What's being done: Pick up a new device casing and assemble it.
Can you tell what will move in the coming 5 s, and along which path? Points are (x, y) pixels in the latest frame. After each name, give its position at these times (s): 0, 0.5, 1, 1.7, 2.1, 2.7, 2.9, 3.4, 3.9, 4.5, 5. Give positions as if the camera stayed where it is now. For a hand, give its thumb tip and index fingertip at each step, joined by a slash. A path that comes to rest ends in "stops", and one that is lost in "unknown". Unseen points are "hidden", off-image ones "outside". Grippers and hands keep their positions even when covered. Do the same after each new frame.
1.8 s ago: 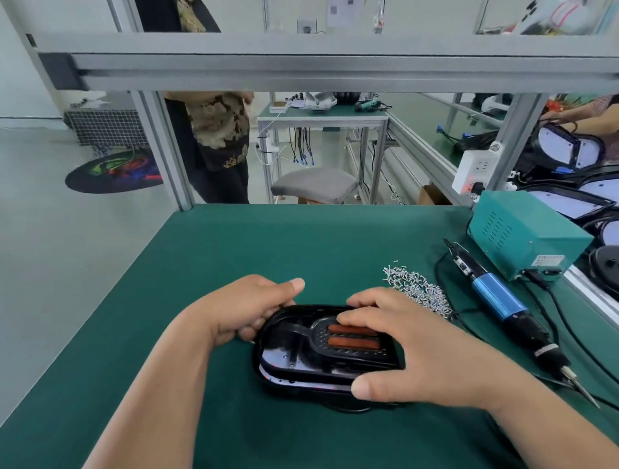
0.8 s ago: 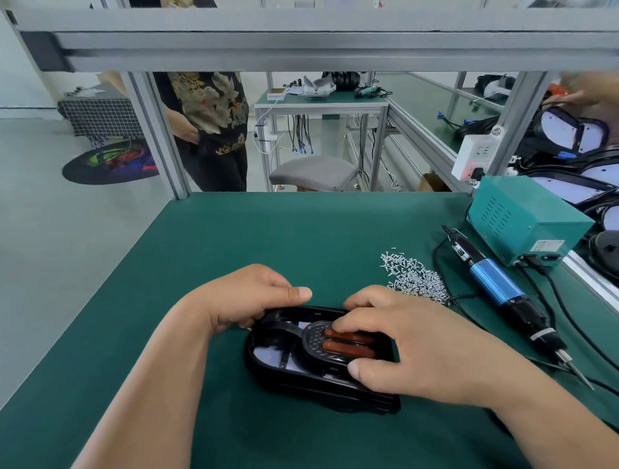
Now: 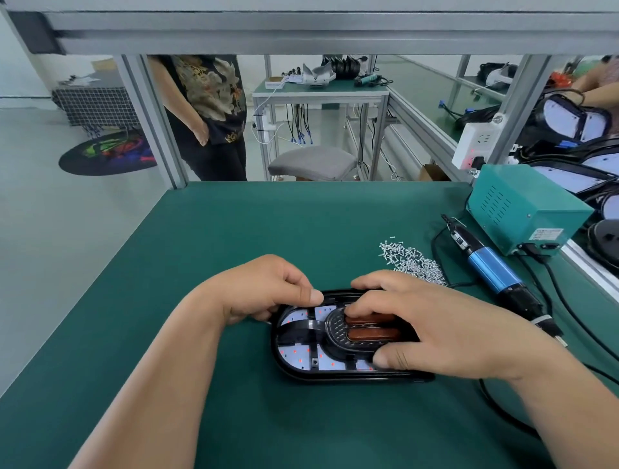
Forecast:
black lamp casing with LED board: (348, 339) (359, 343) (359, 343) (359, 343) (359, 343) (359, 343) (359, 343) (359, 343) (359, 343) (377, 347) (373, 351)
black insert with orange reflectors: (357, 333) (368, 337) (368, 337) (368, 337) (368, 337) (368, 337) (368, 337) (368, 337) (368, 337) (385, 341) (382, 343)
blue and black electric screwdriver: (502, 278) (502, 278) (503, 277) (498, 247) (474, 239) (456, 229) (453, 229) (452, 230) (450, 230) (486, 231) (482, 223)
small silver screw: hidden hidden hidden hidden hidden (349, 272) (351, 274) (350, 276) (350, 277) (388, 288) (402, 314)
left hand: (321, 302)/(303, 309) (301, 252)/(306, 263) (286, 257)/(292, 243) (323, 249)/(322, 261) (338, 274)/(345, 271) (344, 278)/(352, 274) (346, 281)/(354, 275) (346, 284)/(355, 276) (342, 284)/(352, 276) (359, 291)/(334, 311) (367, 314)/(347, 321)
right hand: (380, 363)/(346, 312) (390, 303)/(369, 261) (472, 284)/(495, 259) (481, 232)/(469, 236) (457, 219)/(456, 218) (451, 196)/(454, 203) (447, 195)/(450, 203) (446, 197)/(450, 203) (448, 195)/(443, 206) (484, 192)/(478, 203) (469, 187)/(463, 191)

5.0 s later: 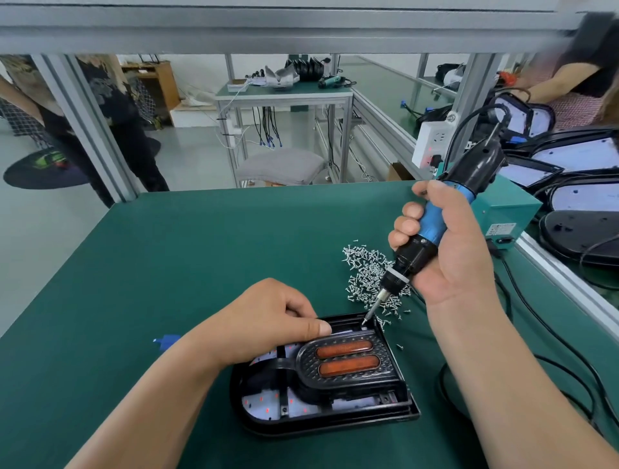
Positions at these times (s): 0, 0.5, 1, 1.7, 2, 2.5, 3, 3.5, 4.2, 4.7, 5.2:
black lamp casing with LED board: (322, 377) (323, 377) (324, 377) (322, 376) (320, 387) (325, 391) stops
black insert with orange reflectors: (332, 367) (331, 369) (331, 369) (332, 368) (331, 380) (334, 383) stops
blue and black electric screwdriver: (434, 225) (424, 224) (417, 223) (410, 226) (418, 235) (429, 234) (446, 222) (432, 233) (430, 235) (427, 234) (419, 229)
left hand: (327, 327)/(307, 336) (327, 330)/(304, 336) (328, 330)/(303, 335) (330, 329)/(305, 334) (333, 338)/(310, 340) (335, 342)/(310, 344) (305, 295)/(309, 304) (310, 286)/(319, 286) (313, 301)/(323, 292) (312, 301)/(322, 291) (308, 298)/(315, 288)
right hand: (421, 189)/(416, 193) (408, 191)/(405, 195) (399, 192)/(393, 188) (377, 216)/(381, 206) (394, 225)/(367, 204) (413, 225)/(374, 200) (458, 176)/(436, 174) (431, 193)/(432, 198) (433, 198)/(430, 197) (431, 195)/(427, 196) (428, 185)/(420, 198)

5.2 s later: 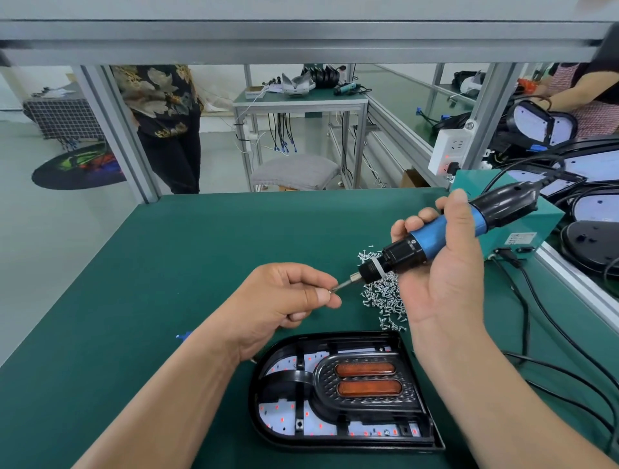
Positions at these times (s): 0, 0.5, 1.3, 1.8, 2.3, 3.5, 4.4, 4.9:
blue and black electric screwdriver: (437, 236) (428, 243) (391, 252) (375, 257) (365, 258) (407, 245) (439, 237) (434, 237)
small silver screw: (331, 291) (328, 288) (303, 351) (298, 359) (292, 366) hidden hidden hidden
left hand: (325, 301)/(332, 291) (320, 295)/(328, 283) (292, 350)/(278, 356) (293, 349)/(283, 353) (292, 349)/(282, 354) (287, 294)/(301, 295) (319, 302)/(330, 292) (320, 303)/(324, 297)
right hand: (448, 192)/(439, 204) (453, 202)/(432, 217) (383, 211)/(379, 212) (364, 218)/(358, 215) (345, 229)/(339, 219) (404, 206)/(398, 197) (439, 199)/(438, 199) (435, 200)/(433, 197)

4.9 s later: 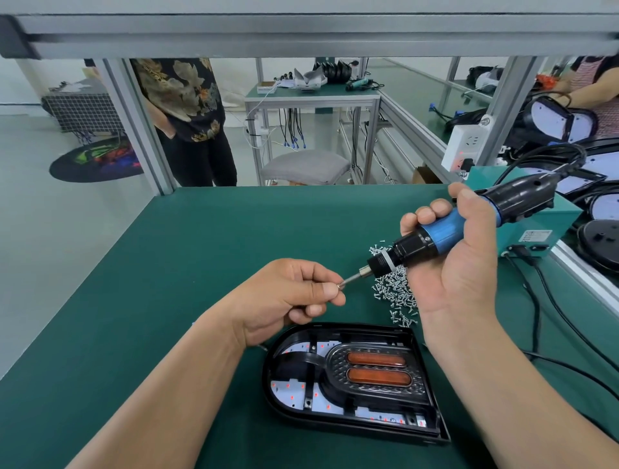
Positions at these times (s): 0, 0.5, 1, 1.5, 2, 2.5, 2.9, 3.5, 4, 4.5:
black lamp casing with LED board: (353, 383) (353, 383) (353, 383) (350, 380) (320, 332) (321, 329) (321, 329) (321, 329) (322, 328) (336, 336)
black insert with orange reflectors: (363, 373) (363, 373) (363, 373) (361, 373) (329, 325) (329, 324) (330, 323) (331, 324) (331, 323) (344, 329)
blue and black electric screwdriver: (448, 231) (441, 229) (444, 233) (470, 224) (468, 223) (457, 228) (449, 233) (435, 235) (443, 237) (460, 230)
small silver screw: (340, 286) (336, 286) (338, 280) (356, 285) (371, 331) (378, 346) (375, 352) (376, 355) hidden hidden
left hand: (332, 293)/(336, 289) (330, 291)/(329, 291) (335, 288)/(336, 284) (345, 324)/(336, 328) (309, 291)/(300, 297) (309, 290)/(302, 297) (309, 290)/(302, 297) (316, 288)/(297, 297) (315, 288)/(297, 297) (296, 268)/(308, 277)
right hand: (450, 193)/(448, 191) (445, 186)/(440, 197) (464, 194)/(444, 209) (489, 183)/(468, 194) (481, 173)/(451, 178) (458, 185)/(431, 186) (434, 194)/(412, 194) (421, 206)/(402, 210) (431, 209)/(394, 197) (467, 193)/(450, 194)

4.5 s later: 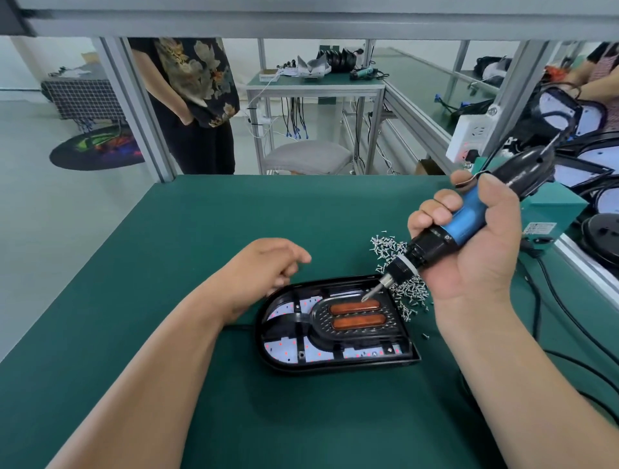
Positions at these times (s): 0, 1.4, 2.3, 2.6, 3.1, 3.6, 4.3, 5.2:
blue and black electric screwdriver: (464, 219) (458, 219) (441, 223) (435, 222) (380, 240) (392, 236) (366, 249) (381, 240)
small silver screw: hidden (343, 277) (331, 267) (321, 278) (297, 349) (304, 341) (291, 358) hidden
left hand: (296, 256)/(309, 266) (335, 281)/(349, 274) (324, 271)/(335, 257) (296, 248)/(302, 262) (308, 290)/(296, 299) (308, 289)/(295, 297) (311, 289)/(297, 299) (313, 295)/(299, 299)
right hand: (472, 181)/(455, 182) (479, 175)/(462, 186) (469, 183)/(443, 197) (458, 181)/(436, 196) (371, 201)/(368, 203) (386, 197)/(382, 197) (346, 217)/(341, 205) (380, 200)/(348, 183)

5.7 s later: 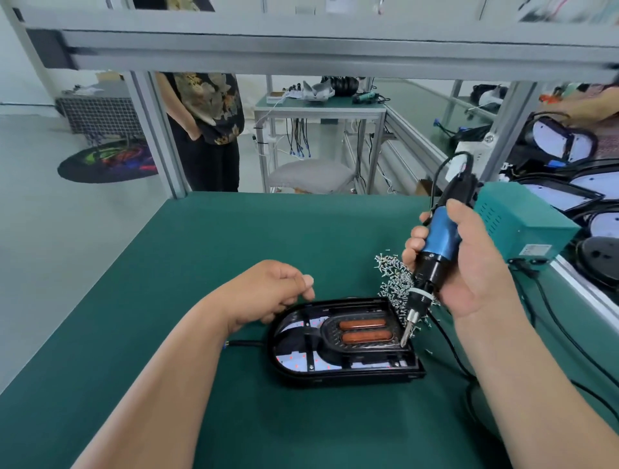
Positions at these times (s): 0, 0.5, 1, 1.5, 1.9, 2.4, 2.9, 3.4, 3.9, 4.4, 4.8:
black lamp casing with LED board: (344, 341) (344, 341) (344, 341) (344, 341) (344, 341) (344, 341) (346, 344) (349, 341) (345, 335) (347, 336) (344, 302)
black insert with orange reflectors: (351, 336) (351, 336) (351, 336) (351, 336) (351, 336) (351, 336) (354, 339) (357, 337) (352, 330) (353, 326) (348, 290)
blue and black electric screwdriver: (439, 246) (468, 252) (480, 277) (479, 278) (479, 279) (497, 284) stops
left hand: (310, 278)/(309, 299) (286, 275)/(300, 273) (292, 275)/(307, 273) (332, 275)/(354, 261) (321, 266)/(342, 254) (267, 332)/(282, 333) (261, 341)/(269, 343) (266, 330)/(281, 326) (275, 288)/(296, 298) (340, 288)/(328, 261) (328, 259)/(323, 244)
right hand: (440, 203)/(421, 221) (458, 208)/(445, 228) (449, 264)/(474, 272) (460, 278)/(472, 255) (463, 270)/(473, 249) (381, 282)/(379, 282) (369, 301)/(372, 305) (372, 298)/(377, 302) (370, 292)/(375, 295) (354, 271)/(364, 263) (415, 213)/(379, 227)

